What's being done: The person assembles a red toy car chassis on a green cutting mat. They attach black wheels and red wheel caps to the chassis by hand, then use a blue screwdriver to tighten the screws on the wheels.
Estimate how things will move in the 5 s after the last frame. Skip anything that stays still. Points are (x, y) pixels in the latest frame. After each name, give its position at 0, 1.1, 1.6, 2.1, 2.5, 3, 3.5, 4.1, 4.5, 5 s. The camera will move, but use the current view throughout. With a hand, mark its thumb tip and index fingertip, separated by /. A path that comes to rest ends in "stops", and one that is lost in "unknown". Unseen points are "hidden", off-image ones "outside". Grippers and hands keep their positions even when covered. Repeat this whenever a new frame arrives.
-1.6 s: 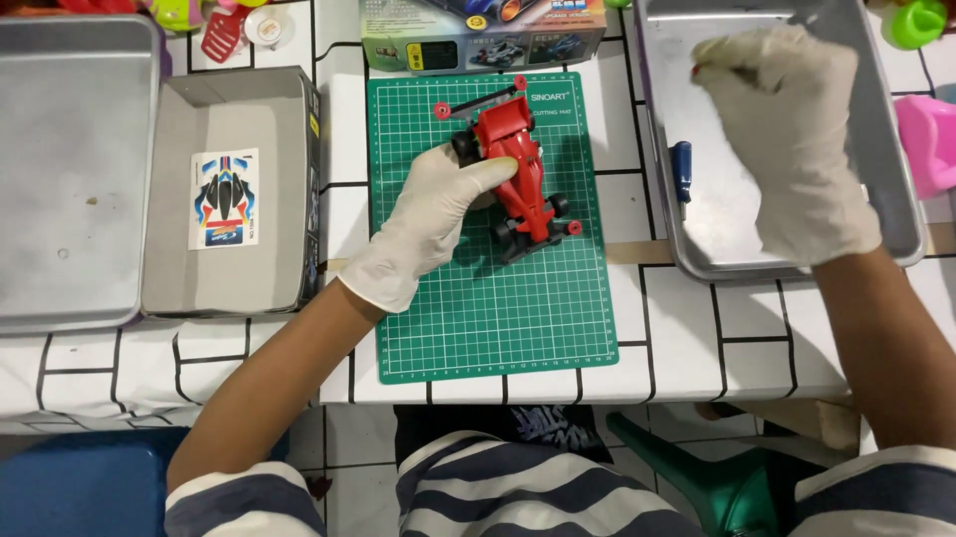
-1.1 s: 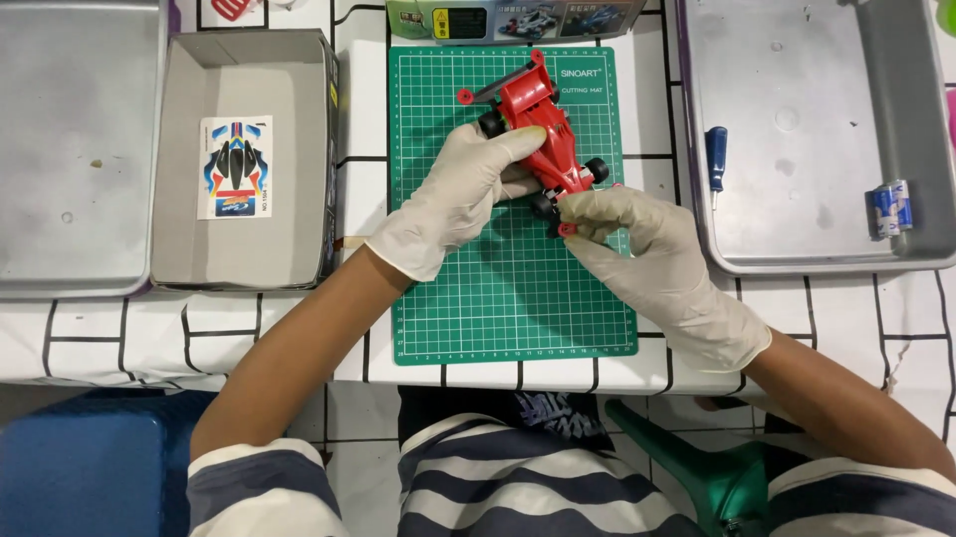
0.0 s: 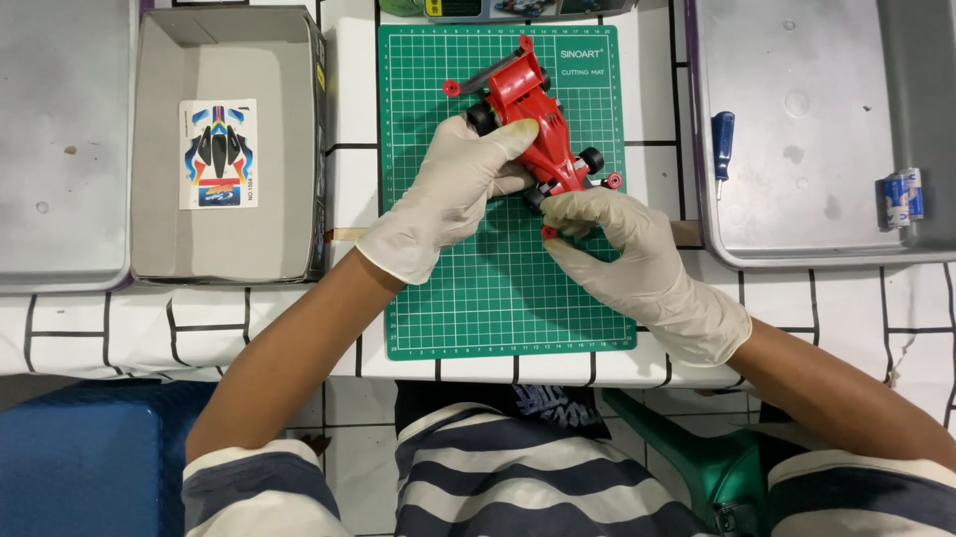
red toy car: (538, 134) (538, 137) (537, 137) (538, 144) (545, 155) (552, 173) (533, 234) (509, 159) (500, 150) (499, 148)
small red roller cap: (550, 233) hidden (545, 233) (537, 237) (523, 247) (507, 259) (460, 310) (494, 265) (496, 256) (496, 255)
left hand: (534, 116)/(518, 115) (535, 122)/(523, 120) (533, 118)/(522, 116) (543, 120)/(535, 116) (553, 136)/(561, 126) (555, 158)/(567, 145) (537, 224)/(557, 215) (502, 153)/(507, 135) (492, 140)/(503, 123) (491, 140)/(508, 121)
right hand: (543, 241)/(543, 207) (542, 240)/(536, 224) (551, 239)/(547, 209) (622, 199)/(613, 191) (904, 66)/(895, 49) (871, 80)/(863, 51) (895, 72)/(870, 58) (693, 150)/(711, 93) (596, 193)/(617, 126) (593, 209)/(621, 148)

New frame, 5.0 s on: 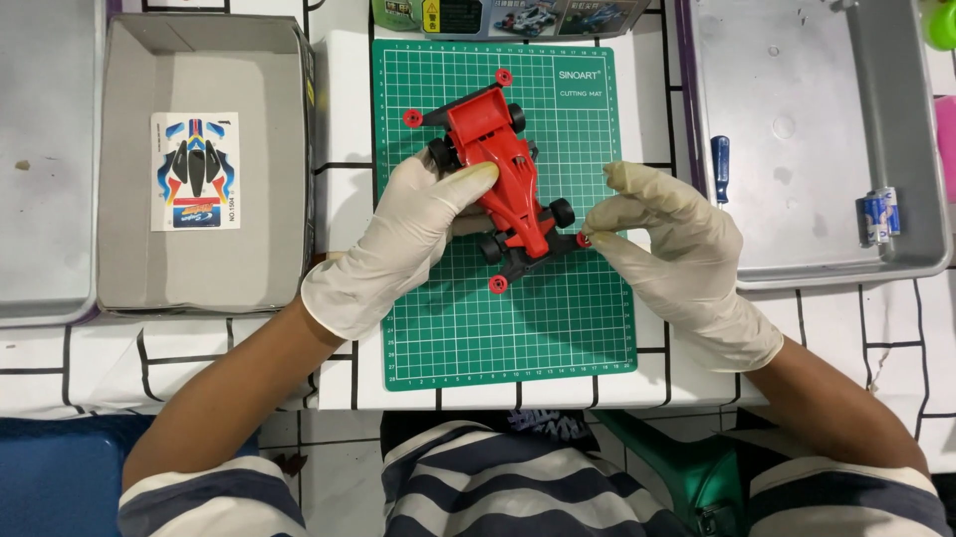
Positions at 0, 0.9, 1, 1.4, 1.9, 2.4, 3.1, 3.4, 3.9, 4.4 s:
left hand: (496, 167)/(509, 146) (501, 166)/(491, 141) (502, 166)/(492, 141) (507, 167)/(495, 140) (510, 170)/(498, 142) stops
right hand: (596, 237)/(629, 180) (597, 229)/(596, 185) (599, 230)/(594, 184) (595, 229)/(575, 195) (591, 239)/(570, 207) (585, 236)/(572, 201) (603, 239)/(578, 220) (597, 241)/(574, 217) stops

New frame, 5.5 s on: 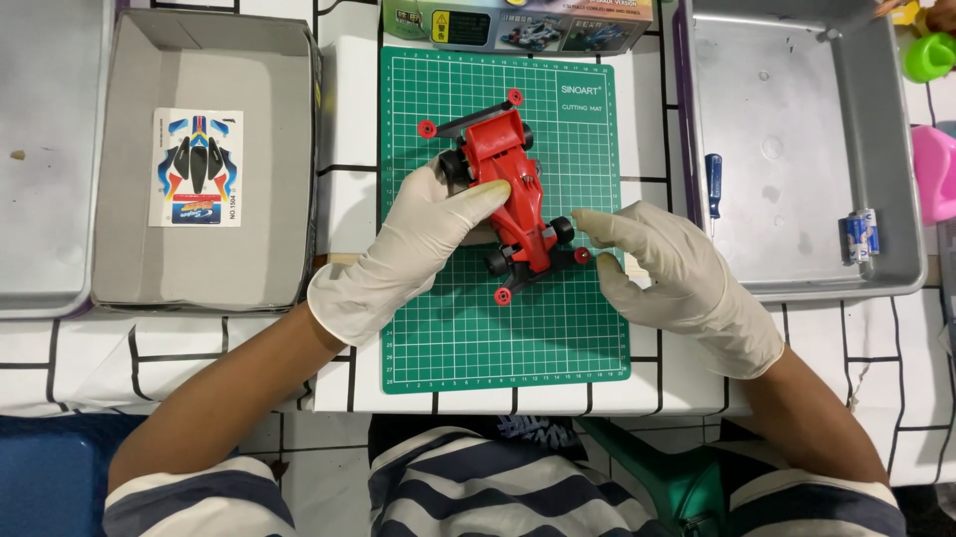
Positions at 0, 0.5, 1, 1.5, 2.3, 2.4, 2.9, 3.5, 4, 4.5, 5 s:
red toy car: (511, 188) (510, 190) (511, 183) (502, 175) (505, 176) (507, 176) (510, 170) stops
small red roller cap: (503, 297) (503, 296) (512, 292) (513, 280) (533, 270) (535, 270) (541, 262) (537, 261) stops
left hand: (518, 181)/(506, 153) (519, 183)/(505, 153) (518, 178)/(504, 151) (498, 176)/(503, 157) (498, 191)/(504, 157) (501, 188)/(506, 160) stops
right hand: (607, 249)/(579, 221) (597, 246)/(568, 228) (593, 246)/(575, 203) (790, 83)/(794, 54) (822, 34)/(807, 1) (846, 26)/(820, 15) (548, 257)/(555, 225) (546, 260)/(546, 245) (548, 258)/(541, 250) (548, 261)/(537, 251) (540, 259)/(531, 249)

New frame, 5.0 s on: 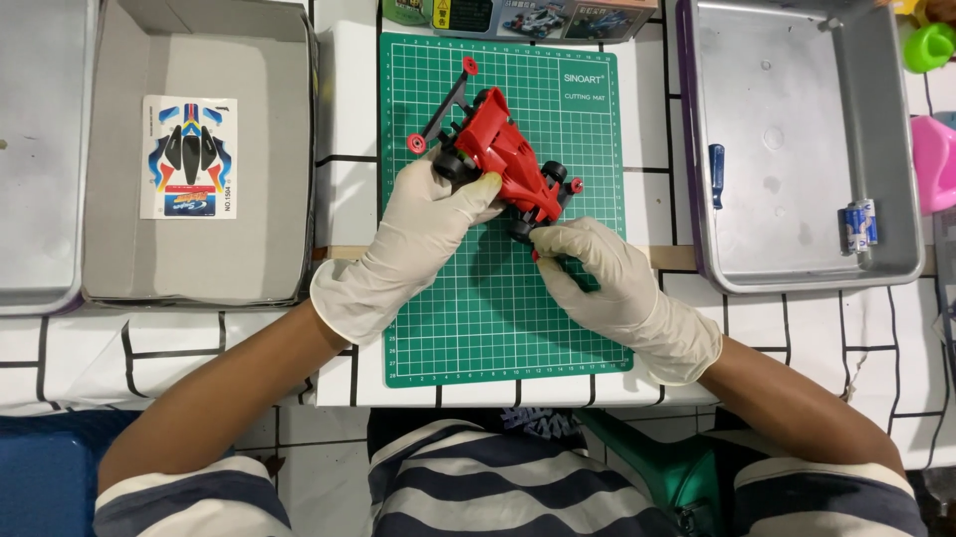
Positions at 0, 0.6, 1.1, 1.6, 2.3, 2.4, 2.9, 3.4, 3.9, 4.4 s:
right hand: (542, 254)/(533, 244) (537, 253)/(530, 235) (552, 248)/(551, 232) (547, 253)/(547, 242) (547, 253)/(544, 242) (548, 253)/(546, 239) (540, 255)/(548, 230) (536, 256)/(545, 218) (542, 253)/(542, 218) (540, 256)/(537, 219)

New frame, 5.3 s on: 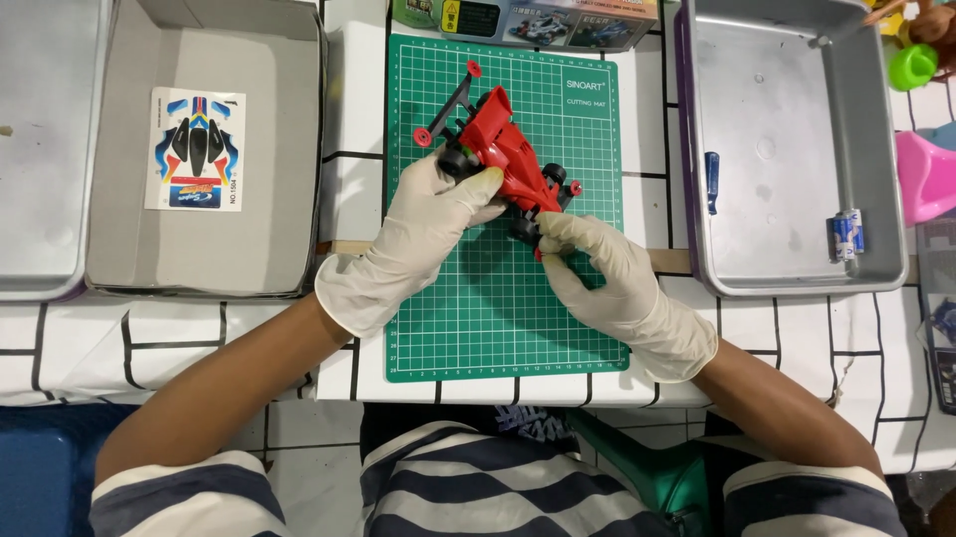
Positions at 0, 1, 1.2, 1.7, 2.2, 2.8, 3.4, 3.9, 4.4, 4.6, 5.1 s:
red toy car: (509, 157) (524, 189) (524, 201) (524, 216) (536, 280) stops
small red roller cap: (538, 254) (518, 290) (506, 297) (504, 312) (481, 348) (486, 340) (485, 339) (485, 337) (483, 339) stops
left hand: (507, 170)/(499, 147) (507, 194)/(516, 171) (501, 200)/(506, 175) (527, 207)/(517, 183) (541, 276)/(539, 264) (541, 271)/(544, 245) (546, 272)/(550, 245) (549, 271)/(551, 244) stops
right hand: (545, 251)/(542, 223) (814, 41)/(800, 34) (786, 34)/(777, 26) (808, 25)/(798, 17) (618, 202)/(646, 182) (600, 193)/(611, 192) (596, 189)/(603, 191) (595, 185)/(604, 195) (593, 188)/(605, 205) (599, 187)/(602, 206) (592, 187)/(592, 193)

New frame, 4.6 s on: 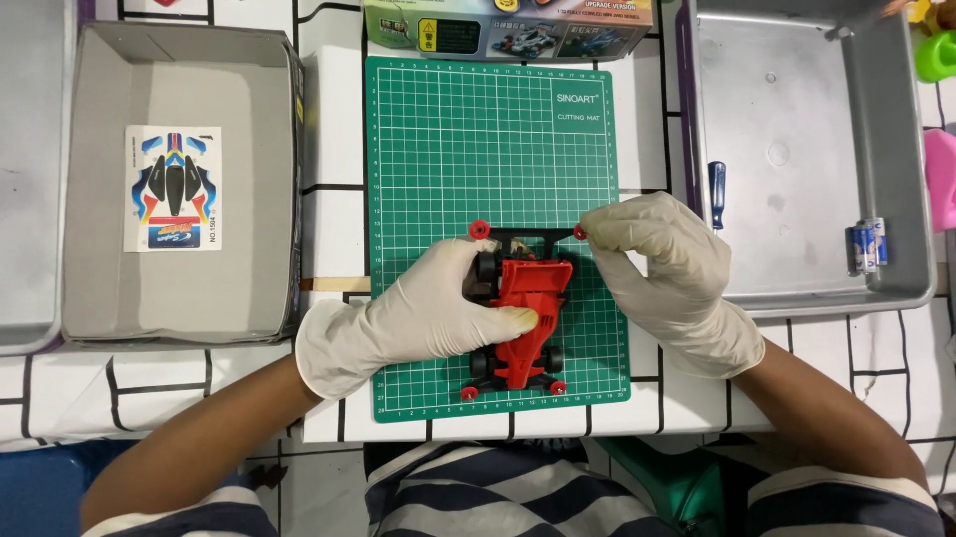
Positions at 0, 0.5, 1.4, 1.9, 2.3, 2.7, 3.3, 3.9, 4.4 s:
red toy car: (527, 318) (526, 320) (524, 318) (524, 322) (526, 322) (524, 323) (520, 340) (508, 345) (508, 324)
small red roller cap: (469, 392) (466, 396) (464, 396) (462, 399) (466, 400) (465, 401) (428, 387) (405, 393) (414, 373)
left hand: (537, 319)/(535, 283) (542, 319)/(538, 286) (538, 318)/(531, 290) (539, 321)/(531, 291) (537, 321)/(531, 294) (532, 321)/(537, 301) (532, 348)/(548, 305) (527, 340)/(528, 325) (533, 324)/(538, 294)
right hand: (589, 225)/(592, 248) (583, 224)/(581, 232) (591, 231)/(577, 225) (591, 229)/(574, 223) (594, 230)/(576, 217) (830, 29)/(810, 11) (821, 23)/(809, 17) (825, 20)/(825, 13) (789, 37)/outside

